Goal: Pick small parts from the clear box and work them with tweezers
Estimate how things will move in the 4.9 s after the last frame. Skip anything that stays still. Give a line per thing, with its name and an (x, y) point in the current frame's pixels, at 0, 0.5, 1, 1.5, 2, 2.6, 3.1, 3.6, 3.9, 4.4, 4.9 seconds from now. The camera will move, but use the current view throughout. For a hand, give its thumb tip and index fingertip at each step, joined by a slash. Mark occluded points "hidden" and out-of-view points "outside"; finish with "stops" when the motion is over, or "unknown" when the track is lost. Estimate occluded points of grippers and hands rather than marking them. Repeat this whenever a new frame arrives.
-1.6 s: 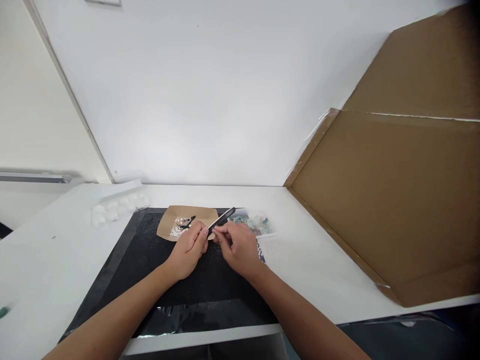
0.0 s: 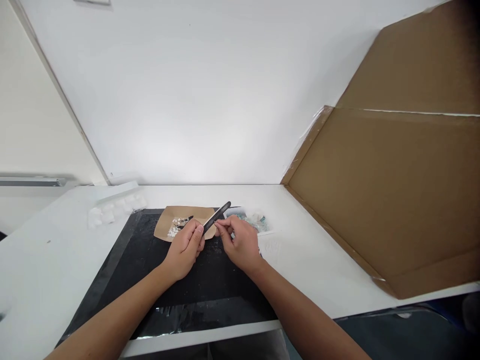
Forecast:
left hand: (203, 227)/(200, 241) (204, 227)/(201, 241) (204, 227)/(203, 240) (204, 228)/(203, 241) (204, 228)/(203, 241) (204, 228)/(201, 241) (204, 228)/(203, 241) (203, 227)/(204, 240) (195, 224)/(206, 236) stops
right hand: (218, 225)/(217, 228) (216, 226)/(216, 229) (213, 228)/(213, 231) (209, 234)/(210, 238) (211, 231)/(212, 236) (217, 224)/(216, 228) (211, 229)/(212, 232) (210, 231)/(211, 233) (214, 227)/(214, 230) (212, 230)/(212, 233) (208, 233)/(209, 236)

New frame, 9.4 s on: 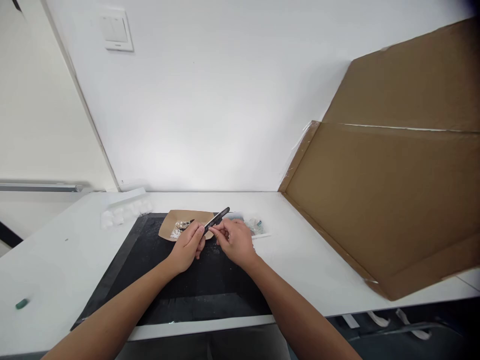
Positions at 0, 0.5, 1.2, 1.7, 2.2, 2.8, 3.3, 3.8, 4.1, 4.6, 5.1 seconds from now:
right hand: (212, 226)/(217, 231) (218, 220)/(223, 226) (239, 211)/(253, 198) (216, 224)/(239, 200) (216, 224)/(243, 198) (215, 224)/(242, 199) (214, 225)/(235, 202) (213, 232)/(217, 240) (235, 222)/(230, 200) (247, 202)/(243, 210) (248, 224)/(243, 218)

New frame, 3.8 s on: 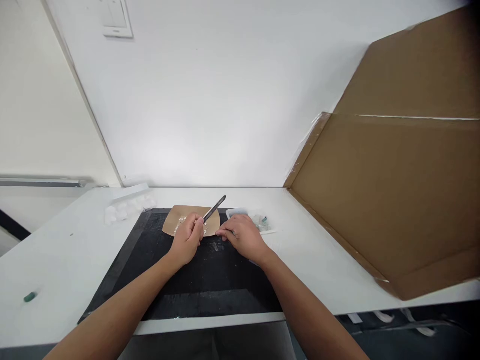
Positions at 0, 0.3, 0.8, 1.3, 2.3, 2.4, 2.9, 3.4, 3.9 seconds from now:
black nail file: (215, 212) (213, 210) (213, 210) (214, 212) (217, 222) stops
right hand: (218, 229)/(221, 236) (240, 219)/(235, 196) (252, 198)/(248, 206) (253, 221)/(247, 214) (255, 219)/(252, 214) (255, 219)/(253, 213) (262, 209)/(261, 206) (282, 198)/(267, 206) (282, 197)/(272, 193)

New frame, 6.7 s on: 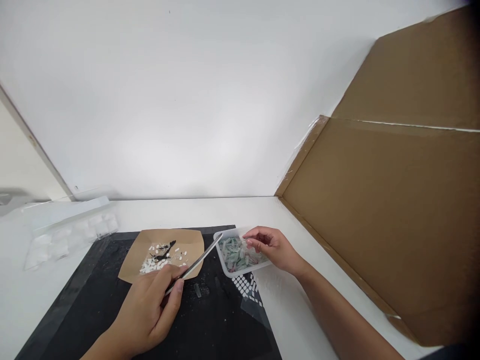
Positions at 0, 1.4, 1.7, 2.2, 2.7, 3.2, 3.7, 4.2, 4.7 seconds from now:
small translucent nail tip: hidden hidden hidden (255, 231) (257, 228) (255, 230) (251, 232) (251, 234) (232, 247)
left hand: (179, 283)/(189, 270) (180, 282)/(189, 275) (181, 281)/(189, 274) (180, 281)/(188, 273) (179, 281)/(187, 272) (178, 279)/(187, 267) (179, 277)/(185, 267) (178, 278)/(186, 266) (179, 276)/(182, 279)
right hand: (247, 239)/(244, 239) (251, 232)/(246, 229) (250, 235)/(246, 230) (252, 234)/(253, 228) (255, 231)/(255, 225) (255, 232)/(253, 228) (253, 232)/(251, 231) (252, 233)/(253, 240) (236, 249)/(232, 246)

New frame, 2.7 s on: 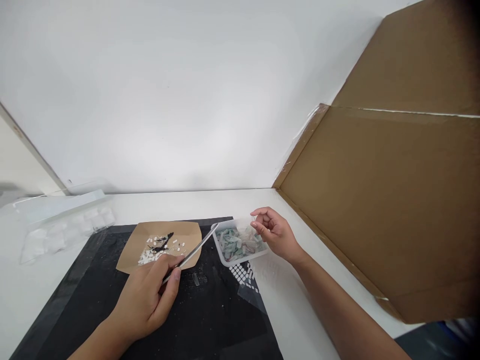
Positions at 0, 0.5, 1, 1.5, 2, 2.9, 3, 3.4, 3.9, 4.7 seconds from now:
black nail file: (192, 253) (192, 251) (190, 250) (190, 250) (192, 247) (200, 246) (201, 248) (197, 244) stops
small translucent nail tip: (253, 219) (252, 221) (248, 223) (248, 224) (228, 238) (203, 247) (204, 246) (203, 244) (202, 247) (196, 255)
left hand: (177, 271)/(184, 263) (176, 269)/(184, 258) (176, 268)/(182, 258) (176, 268)/(183, 256) (176, 267)/(180, 269) (189, 267)/(202, 256) (189, 266)/(201, 265) (186, 263)/(194, 275) (189, 264)/(203, 253) (188, 261)/(183, 288)
right hand: (252, 222)/(251, 216) (252, 223)/(250, 219) (250, 223)/(248, 222) (249, 224)/(250, 230) (233, 240)/(229, 237) (207, 250)/(205, 251) (208, 249)/(206, 248) (207, 245)/(206, 243) (205, 251)/(203, 250) (198, 260)/(198, 264)

